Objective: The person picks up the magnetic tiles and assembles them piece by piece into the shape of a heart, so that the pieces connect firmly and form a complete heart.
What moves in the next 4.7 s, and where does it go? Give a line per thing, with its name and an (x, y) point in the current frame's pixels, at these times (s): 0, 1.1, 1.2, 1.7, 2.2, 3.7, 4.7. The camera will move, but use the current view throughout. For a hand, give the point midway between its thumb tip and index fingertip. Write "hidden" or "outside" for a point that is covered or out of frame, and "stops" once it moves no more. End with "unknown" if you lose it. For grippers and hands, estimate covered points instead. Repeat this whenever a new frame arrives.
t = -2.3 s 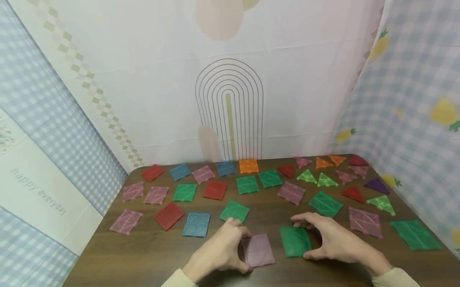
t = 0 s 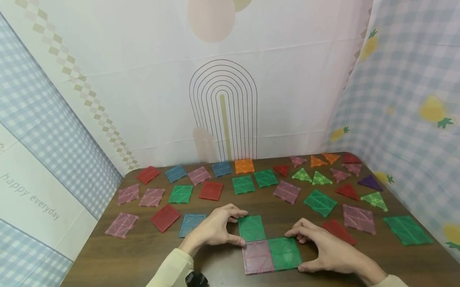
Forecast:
red square tile: (339, 232) (330, 239) (325, 237) (296, 228) (286, 226) (273, 228) (273, 228)
right hand: (292, 250) (336, 236) (331, 236) (301, 227) (292, 222) (340, 205) (353, 216)

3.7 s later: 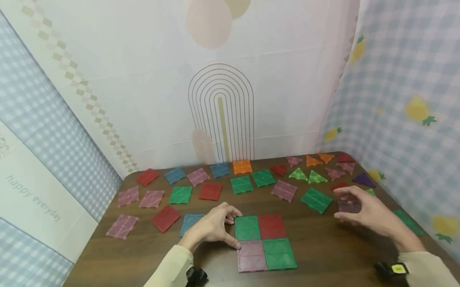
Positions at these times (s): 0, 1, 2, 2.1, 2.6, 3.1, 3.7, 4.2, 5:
pink square tile: (350, 209) (353, 211) (287, 217) (286, 217) (287, 217) (287, 216) (287, 216) (286, 217) (287, 213)
blue square tile: (190, 222) (190, 222) (190, 222) (190, 222) (190, 222) (198, 223) (207, 222) (231, 217) (291, 240)
left hand: (243, 230) (244, 230) (244, 230) (244, 230) (228, 217) (202, 224) (211, 222) (237, 216) (294, 242)
right hand: (335, 201) (347, 211) (288, 214) (287, 215) (286, 218) (286, 218) (286, 218) (289, 215) (290, 211)

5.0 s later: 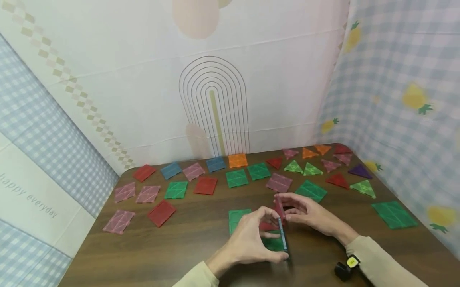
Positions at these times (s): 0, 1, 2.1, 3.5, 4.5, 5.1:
red square tile: (206, 186) (206, 186) (207, 187) (239, 192) (264, 200) (264, 201)
left hand: (285, 236) (267, 210) (206, 188) (237, 194) (261, 201) (237, 174)

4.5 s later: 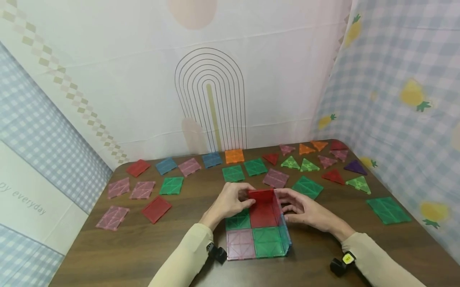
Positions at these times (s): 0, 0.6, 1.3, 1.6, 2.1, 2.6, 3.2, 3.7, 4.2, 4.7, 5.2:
green square tile: (233, 174) (233, 174) (235, 176) (236, 178) (230, 180) (230, 195) (236, 199) stops
red square tile: (156, 210) (156, 210) (156, 210) (156, 210) (156, 210) (156, 210) (156, 210) (156, 210) (158, 207) (158, 209) (194, 211)
left hand: (258, 198) (233, 171) (233, 178) (233, 180) (227, 183) (227, 198) (234, 202) (220, 193) (166, 204) (163, 207) (196, 211)

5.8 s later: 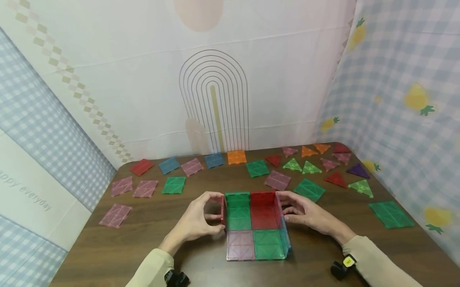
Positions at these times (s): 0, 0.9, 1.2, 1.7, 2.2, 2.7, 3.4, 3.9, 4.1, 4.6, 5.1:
green square tile: (174, 185) (174, 185) (175, 185) (182, 191) (192, 198) (210, 229) (222, 240) stops
pink square tile: (145, 189) (145, 189) (145, 189) (145, 189) (145, 189) (145, 189) (145, 189) (145, 189) (145, 189) (145, 188) (158, 191)
left hand: (225, 212) (184, 184) (180, 182) (184, 190) (193, 199) (213, 229) (223, 242) (193, 207) (166, 189) (148, 188) (156, 190)

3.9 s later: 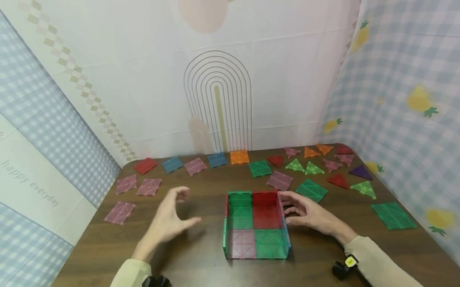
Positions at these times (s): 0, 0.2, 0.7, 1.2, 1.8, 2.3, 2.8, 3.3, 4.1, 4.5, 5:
pink square tile: (149, 187) (149, 187) (150, 186) (162, 189) (176, 190) (190, 189) (214, 186) (260, 238) (273, 253) stops
left hand: (196, 206) (170, 187) (152, 187) (159, 189) (175, 190) (183, 192) (204, 190) (245, 238) (263, 252) (252, 213) (226, 164)

